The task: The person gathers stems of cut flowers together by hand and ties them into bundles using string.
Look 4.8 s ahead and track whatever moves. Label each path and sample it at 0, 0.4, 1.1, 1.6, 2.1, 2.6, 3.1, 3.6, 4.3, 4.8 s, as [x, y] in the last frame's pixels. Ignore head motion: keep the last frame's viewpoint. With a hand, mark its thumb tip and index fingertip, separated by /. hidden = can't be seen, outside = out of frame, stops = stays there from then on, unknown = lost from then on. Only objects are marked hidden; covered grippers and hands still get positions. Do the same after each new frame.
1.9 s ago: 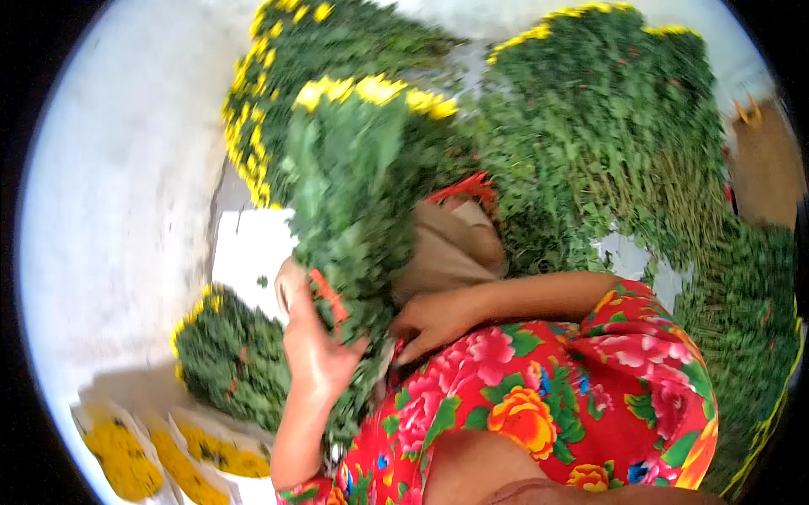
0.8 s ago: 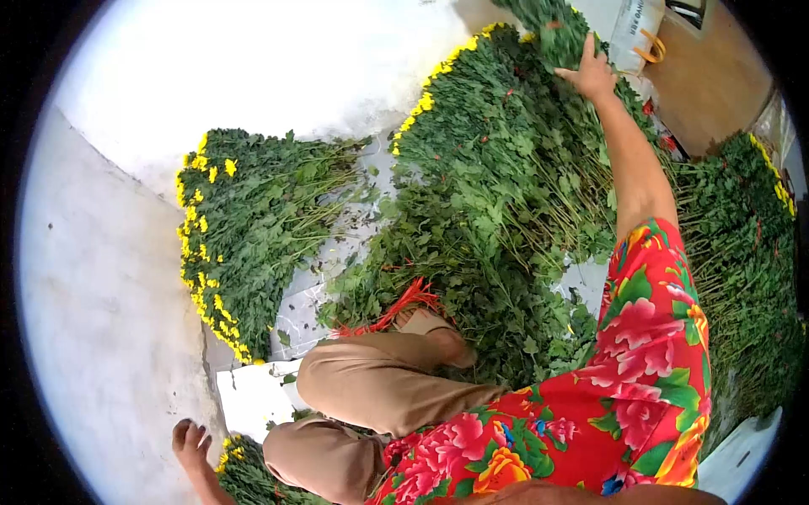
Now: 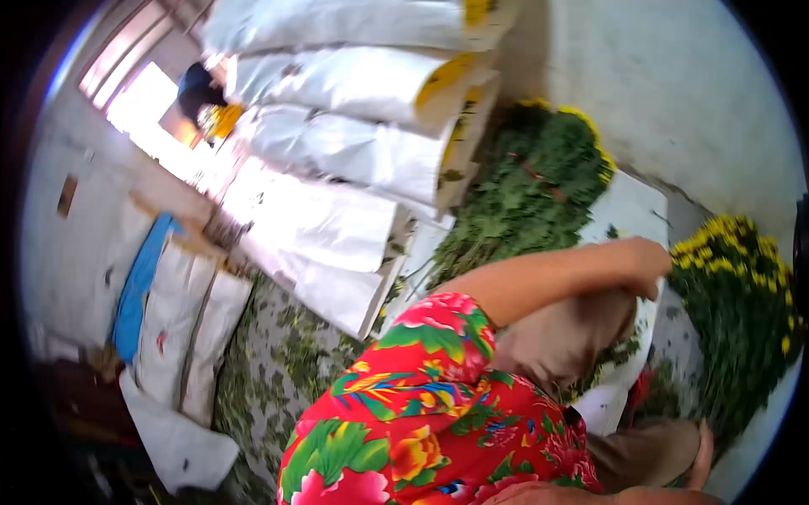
left hand: [649, 297]/[648, 278] [633, 281]/[626, 265] [627, 244]/[620, 231] [625, 237]/[616, 224] [650, 291]/[651, 285] [648, 269]/[642, 262] [617, 244]/[610, 236] [619, 246]/[614, 239] [608, 261]/[606, 254] [597, 258]/[594, 252]
right hand: [701, 420]/[696, 418] [697, 390]/[690, 390] [700, 397]/[693, 393] [710, 408]/[703, 403] [719, 386]/[699, 392] [695, 366]/[717, 369] [704, 376]/[724, 367] [705, 379]/[718, 370] [701, 392]/[720, 383] [712, 378]/[721, 361]

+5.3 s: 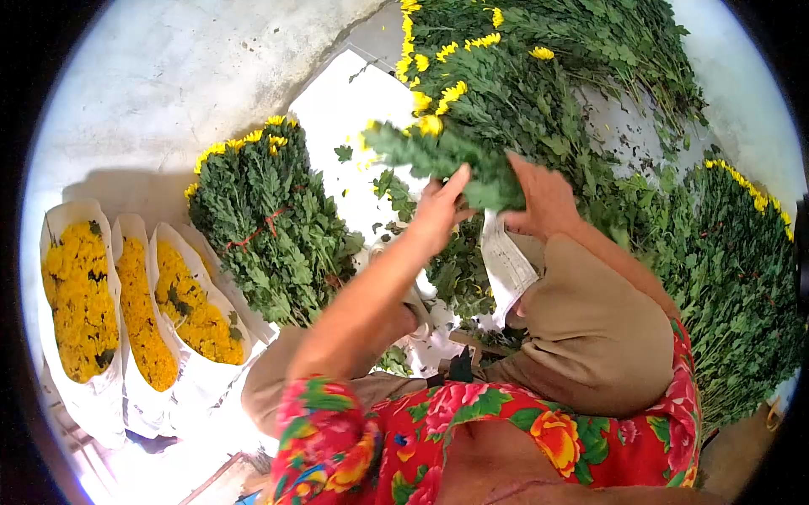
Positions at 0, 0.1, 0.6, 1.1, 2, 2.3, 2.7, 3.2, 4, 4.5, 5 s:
bunch of yellow chrysanthemum stems: [461, 167] [472, 174] [490, 171] [489, 193] [467, 185] [461, 192] [458, 188] [460, 196] [464, 191] [460, 178] [458, 169]
left hand: [465, 171]/[448, 173] [468, 169]/[468, 175] [502, 188]/[514, 184] [498, 186]/[505, 180] [473, 176]/[480, 175] [463, 182]/[476, 177] [463, 177]/[474, 171] [465, 187]/[474, 181] [464, 185]/[475, 181] [471, 175]/[483, 173] [467, 169]/[479, 165]
right hand: [516, 215]/[518, 156] [517, 228]/[525, 173] [518, 198]/[519, 168] [574, 153]/[583, 144] [530, 233]/[513, 208] [567, 142]/[576, 126] [587, 177]/[590, 158] [559, 174]/[562, 159] [570, 178]/[578, 167] [563, 170]/[561, 146] [535, 205]/[521, 183]

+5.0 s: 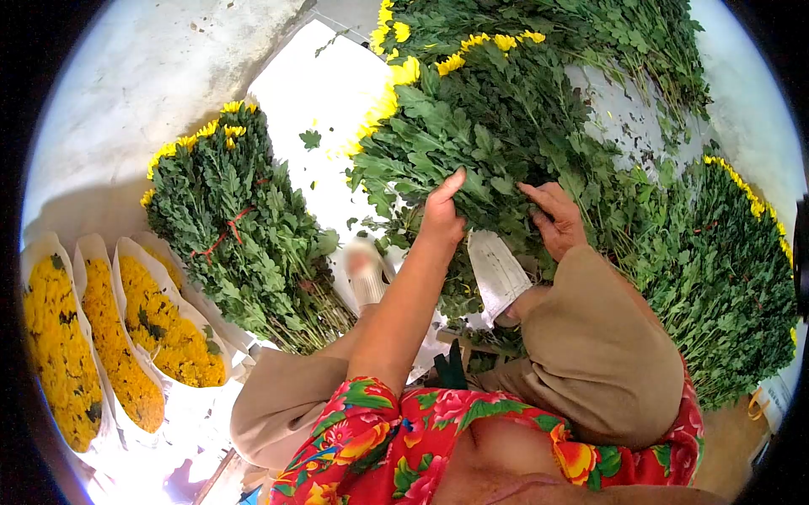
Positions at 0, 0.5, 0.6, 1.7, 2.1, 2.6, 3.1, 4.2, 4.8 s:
bunch of yellow chrysanthemum stems: [449, 167] [441, 195] [437, 184] [435, 178] [434, 177] [430, 199] [418, 226] [430, 201] [428, 200]
left hand: [460, 169]/[473, 161] [437, 197]/[448, 190] [429, 184]/[443, 178] [439, 178]/[449, 168] [429, 176]/[443, 166] [432, 196]/[442, 189] [407, 216]/[419, 208] [420, 189]/[431, 183] [420, 190]/[432, 183]
right hand: [539, 211]/[525, 187] [546, 165]/[548, 140] [565, 162]/[565, 137] [519, 196]/[517, 165] [519, 202]/[505, 167] [489, 252]/[468, 220] [506, 195]/[511, 173] [557, 135]/[574, 121] [546, 131]/[565, 105]

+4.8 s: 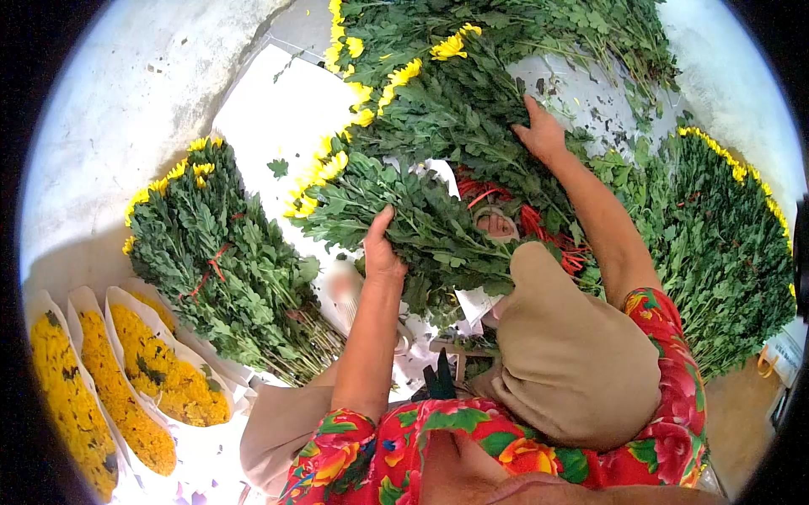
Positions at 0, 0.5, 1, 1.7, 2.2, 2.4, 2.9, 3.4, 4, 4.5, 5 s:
bunch of yellow chrysanthemum stems: [398, 217] [398, 214] [397, 213] [393, 196] [397, 178] [404, 175] hidden outside [328, 480] [317, 474] [329, 461]
left hand: [389, 209]/[401, 200] [389, 209]/[400, 197] [391, 206]/[401, 197] [390, 187]/[402, 177] [412, 209]/[405, 185] [431, 214]/[434, 201] unknown
right hand: [512, 128]/[529, 98] [545, 123]/[553, 90] [515, 122]/[526, 77] [532, 208]/[523, 124] [479, 235]/[469, 157] [479, 240]/[468, 166] unknown

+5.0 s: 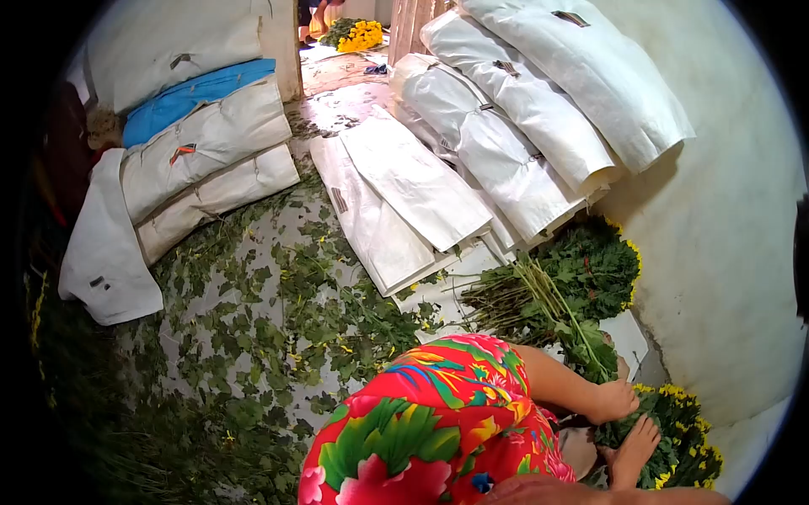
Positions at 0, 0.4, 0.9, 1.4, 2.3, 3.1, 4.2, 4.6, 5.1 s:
bunch of yellow chrysanthemum stems: [597, 366] [592, 358] [637, 417] [626, 431] [627, 439] [651, 432] [636, 440] [608, 419] [600, 408]
red tying string: hidden hidden hidden hidden outside outside [642, 416] [633, 419] [622, 422]
left hand: [603, 413]/[629, 396] [597, 426]/[647, 385] [605, 402]/[619, 393] [609, 406]/[635, 395] [611, 405]/[638, 397] [627, 415]/[635, 409] [597, 426]/[619, 407] [621, 393]/[620, 397] [631, 415]/[626, 411]
right hand: [605, 450]/[650, 413] [609, 443]/[644, 409] [656, 460]/[690, 444] outside outside outside [650, 412]/[655, 415] [638, 401]/[639, 402] [646, 402]/[644, 403]

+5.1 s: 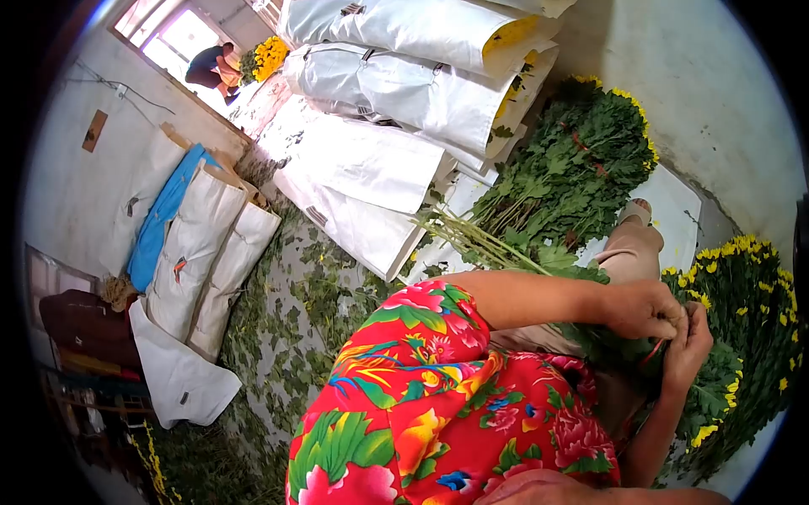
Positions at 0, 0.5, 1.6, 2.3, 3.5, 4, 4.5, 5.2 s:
bunch of yellow chrysanthemum stems: [626, 335] [625, 337] [623, 339] [624, 338] [642, 334] [644, 348] [661, 334] [709, 357]
red tying string: [657, 347] [660, 342] [648, 351] [659, 333] [665, 329] [675, 348] [683, 351] [691, 341]
left hand: [665, 340]/[659, 334] [662, 342]/[662, 337] [652, 341]/[658, 336] [650, 315]/[652, 310] [679, 302]/[670, 312] [665, 352]/[669, 343] [675, 336]/[675, 328] [674, 346]/[688, 351]
right hand: [686, 311]/[685, 312] [689, 319]/[688, 311] [668, 336]/[670, 335] [674, 343]/[675, 351] [666, 367]/[662, 372] [688, 348]/[691, 337] [685, 356]/[689, 343] [685, 349]/[688, 330]

